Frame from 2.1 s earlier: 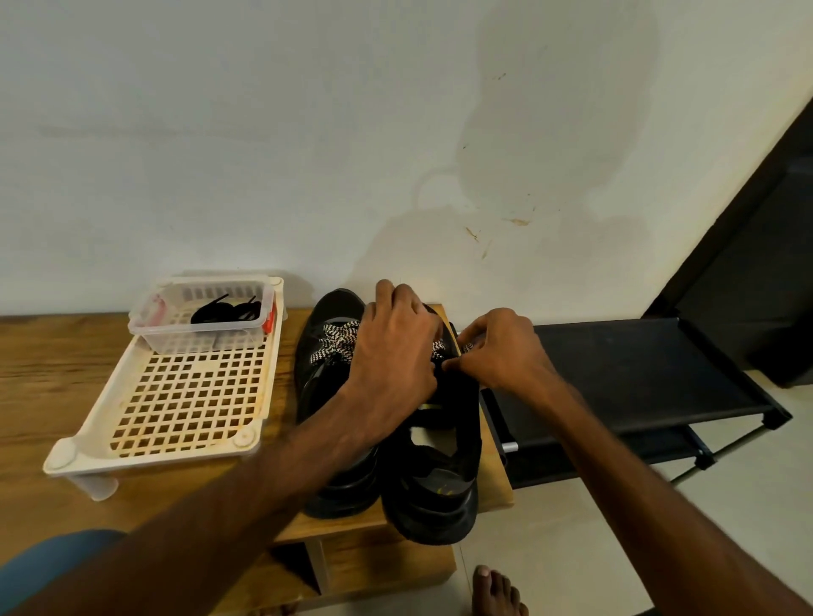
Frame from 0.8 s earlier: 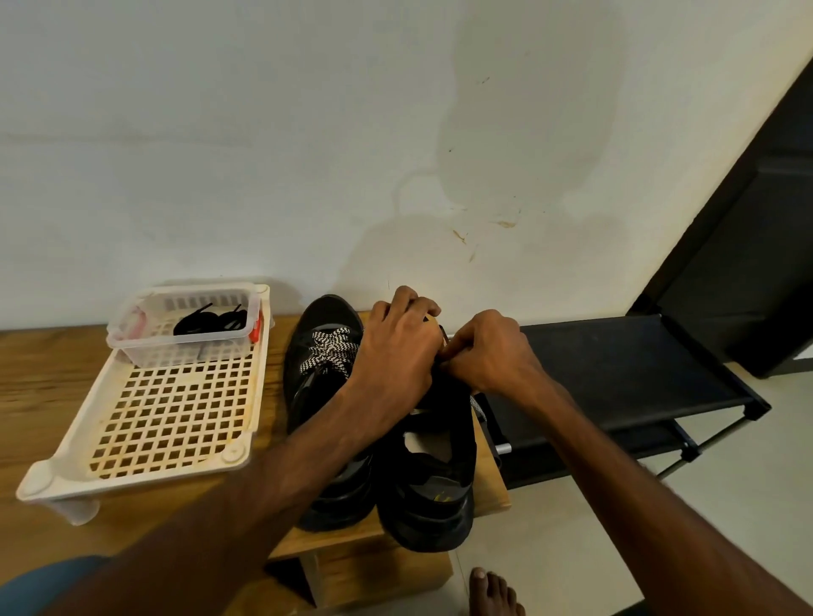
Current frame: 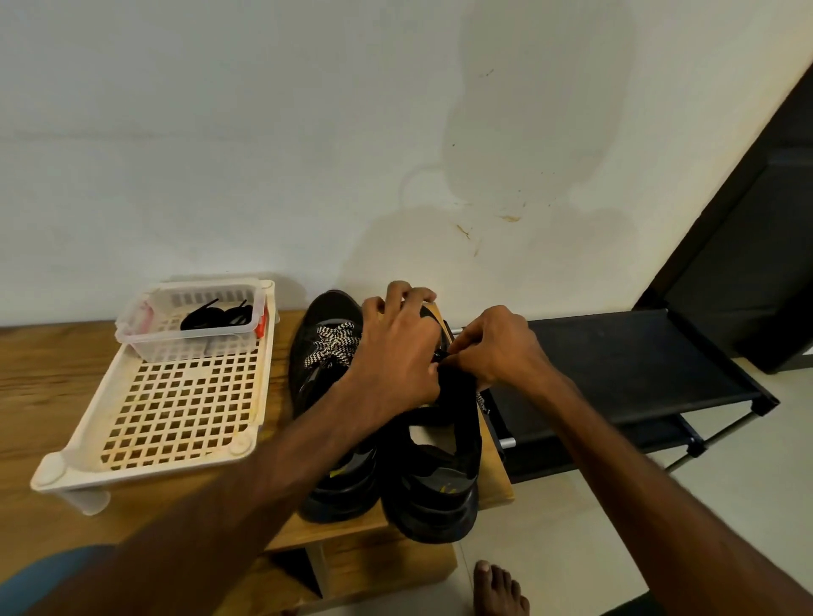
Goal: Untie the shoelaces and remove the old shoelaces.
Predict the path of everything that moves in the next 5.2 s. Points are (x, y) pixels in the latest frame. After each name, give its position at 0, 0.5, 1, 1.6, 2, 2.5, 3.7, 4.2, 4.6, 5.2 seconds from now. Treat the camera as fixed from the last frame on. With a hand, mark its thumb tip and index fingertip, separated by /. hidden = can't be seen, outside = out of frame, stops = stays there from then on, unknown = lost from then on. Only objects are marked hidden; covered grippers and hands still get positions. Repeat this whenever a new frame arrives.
black sneaker: (431, 429) (430, 422) (429, 429) (430, 424) (432, 426) (443, 423) (447, 423) (442, 421) stops
black-and-white patterned shoelace: (443, 345) (410, 336) (441, 347) (418, 344) (438, 348) (428, 343) (421, 339) (452, 334) (423, 343) (450, 337)
left hand: (440, 359)/(440, 339) (374, 260)/(370, 263) (441, 348)/(435, 329) (399, 298)/(397, 291) (443, 359)/(424, 346) (409, 354)/(415, 354) (410, 350)/(404, 352) (403, 353)/(399, 353) (410, 347)/(402, 356) (410, 346)/(401, 348)
right hand: (446, 356)/(450, 349) (446, 361)/(455, 357) (440, 357)/(448, 350) (445, 359)/(447, 348) (452, 362)/(456, 351) (457, 366)/(444, 341) (425, 338)/(422, 329) (499, 304)/(505, 304) (427, 346)/(423, 337) (466, 315)/(472, 318)

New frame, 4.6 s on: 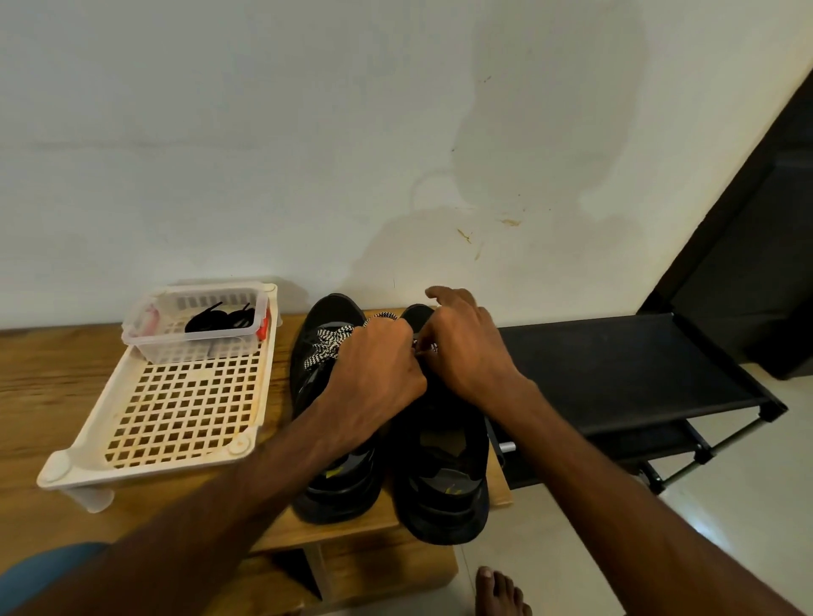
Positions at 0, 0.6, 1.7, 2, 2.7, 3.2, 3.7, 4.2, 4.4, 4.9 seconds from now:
black sneaker: (440, 427) (440, 423) (437, 430) (430, 441) (431, 433) (430, 437) (425, 433) stops
black-and-white patterned shoelace: (423, 345) (449, 340) (429, 349) (451, 354) (430, 343) (443, 352) (438, 350) (415, 334) (443, 351) (430, 341)
left hand: (410, 349)/(401, 358) (410, 348)/(401, 350) (406, 359)/(393, 346) (429, 358)/(426, 322) (410, 328)/(403, 310) (435, 354)/(433, 332) (430, 340)/(428, 336) (407, 317)/(395, 283) (435, 365)/(435, 336) (422, 320)/(413, 316)
right hand: (427, 348)/(424, 340) (465, 318)/(472, 321) (457, 362)/(460, 355) (444, 366)/(451, 345) (455, 361)/(459, 351) (450, 361)/(457, 350) (445, 362)/(450, 345) (451, 364)/(454, 360) stops

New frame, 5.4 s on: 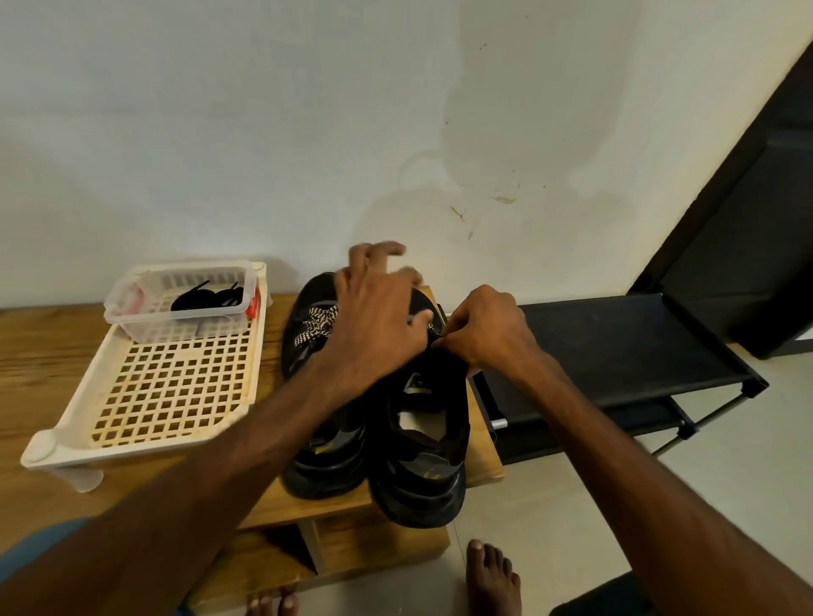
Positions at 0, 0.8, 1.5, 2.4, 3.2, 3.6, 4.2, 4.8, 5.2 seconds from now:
black sneaker: (419, 411) (416, 404) (418, 407) (430, 402) (433, 402) (432, 402) (430, 395) (434, 406) (438, 408)
black-and-white patterned shoelace: (433, 330) (397, 322) (419, 327) (413, 319) (420, 314) (429, 307) (435, 297) (410, 319) (405, 314)
left hand: (429, 312)/(420, 272) (368, 271)/(373, 266) (404, 337)/(396, 323) (388, 333)/(385, 333) (392, 331)/(387, 339) (396, 329)/(389, 333) (394, 324)/(388, 333) (402, 333)/(393, 313) (416, 315)/(403, 308)
right hand: (440, 337)/(446, 336) (438, 339)/(445, 332) (444, 344)/(446, 334) (436, 310)/(432, 309) (448, 297)/(449, 302) (412, 321)/(415, 291) (472, 249)/(475, 247) (413, 321)/(413, 313) (430, 332)/(427, 329)

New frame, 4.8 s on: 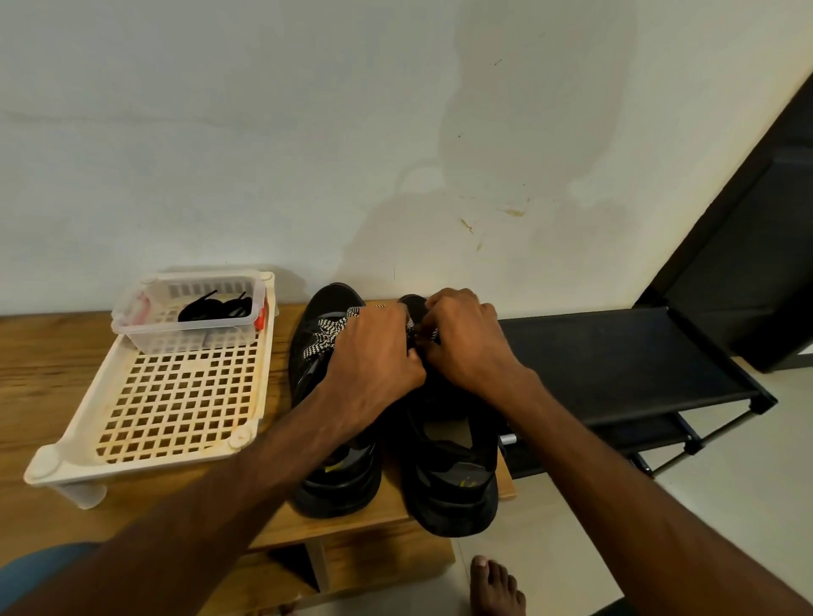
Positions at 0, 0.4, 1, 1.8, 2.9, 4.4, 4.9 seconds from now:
black-and-white patterned shoelace: (423, 333) (419, 328) (401, 319) (444, 337) (416, 342) (468, 350) (477, 281)
left hand: (415, 347)/(406, 326) (430, 329)/(416, 321) (373, 272)/(379, 275) (432, 351)/(413, 346) (430, 349)/(413, 319) (402, 360)/(396, 350) (401, 358)/(397, 349)
right hand: (426, 335)/(425, 326) (442, 346)/(440, 342) (439, 347)/(432, 341) (434, 346)/(436, 338) (430, 342)/(429, 332) (453, 321)/(451, 324) (514, 245)/(517, 243)

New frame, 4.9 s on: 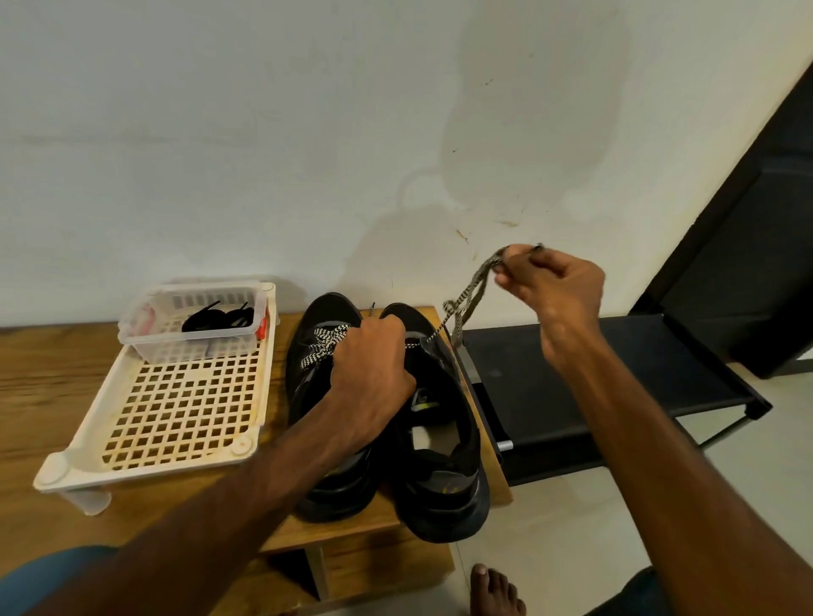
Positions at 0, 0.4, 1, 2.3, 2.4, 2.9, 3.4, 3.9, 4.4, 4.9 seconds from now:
black sneaker: (434, 423) (435, 422) (432, 422) (430, 424) (431, 424) (435, 425) (434, 424) (434, 423) (420, 412) (407, 408)
black-and-white patterned shoelace: (470, 291) (422, 322) (458, 297) (465, 289) (483, 265) (427, 325) (447, 331) (466, 281) (421, 226) (380, 300)
left hand: (397, 365)/(393, 357) (404, 362)/(395, 346) (401, 370)/(398, 341) (400, 363)/(398, 342) (400, 364)/(399, 342) (401, 365)/(401, 346) (396, 363)/(396, 341) (401, 366)/(395, 354) (428, 347)/(395, 369) (421, 343)/(397, 366)
right hand: (506, 256)/(509, 253) (437, 335)/(422, 325) (477, 291)/(478, 283) (474, 287)/(469, 287) (503, 256)/(501, 252) (440, 342)/(431, 332) (459, 332)/(463, 344) (473, 276)/(476, 281) (426, 226)/(429, 224) (425, 290)/(397, 280)

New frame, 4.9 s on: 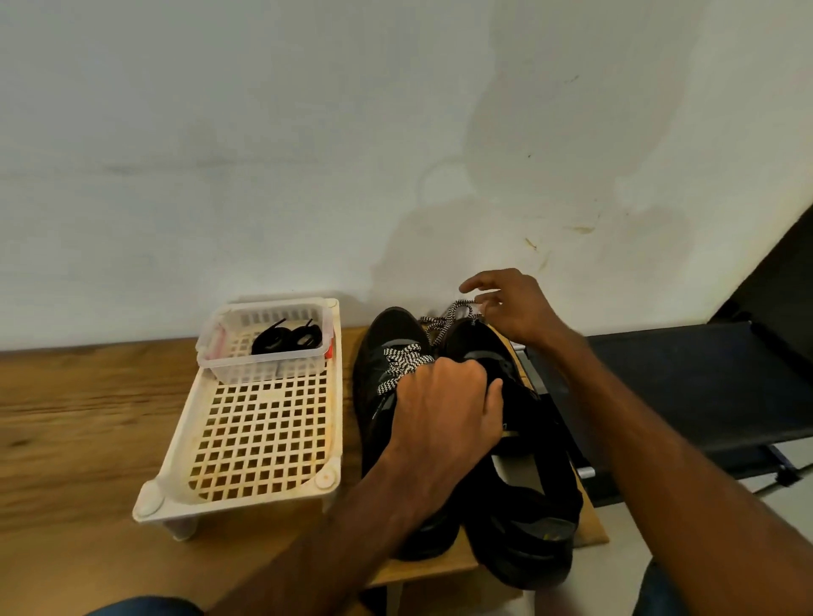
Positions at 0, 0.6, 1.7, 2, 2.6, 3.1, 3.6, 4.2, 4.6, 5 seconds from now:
black sneaker: (513, 455) (508, 479) (537, 498) stops
black-and-white patterned shoelace: (447, 318) (466, 340) stops
black-and-white patterned shoelace: (401, 365) hidden (415, 380) (410, 374) (415, 373) (413, 373) (401, 360) (416, 364) stops
left hand: (506, 369)/(477, 393) (448, 385)/(436, 338) (423, 398)/(416, 367) (396, 385)/(395, 366) (409, 387)/(407, 378) (391, 378)/(395, 377) (323, 295)/(340, 295) (424, 397)/(409, 382) (410, 382)/(410, 380) (412, 367)/(417, 393)
right hand: (492, 305)/(463, 294) (471, 377)/(469, 361) (423, 403)/(422, 376) (426, 383)/(417, 367) (440, 364)/(436, 361) (491, 312)/(471, 317) (425, 370)/(424, 367) (460, 325)/(479, 273) (430, 376)/(427, 339) (425, 390)/(420, 377)

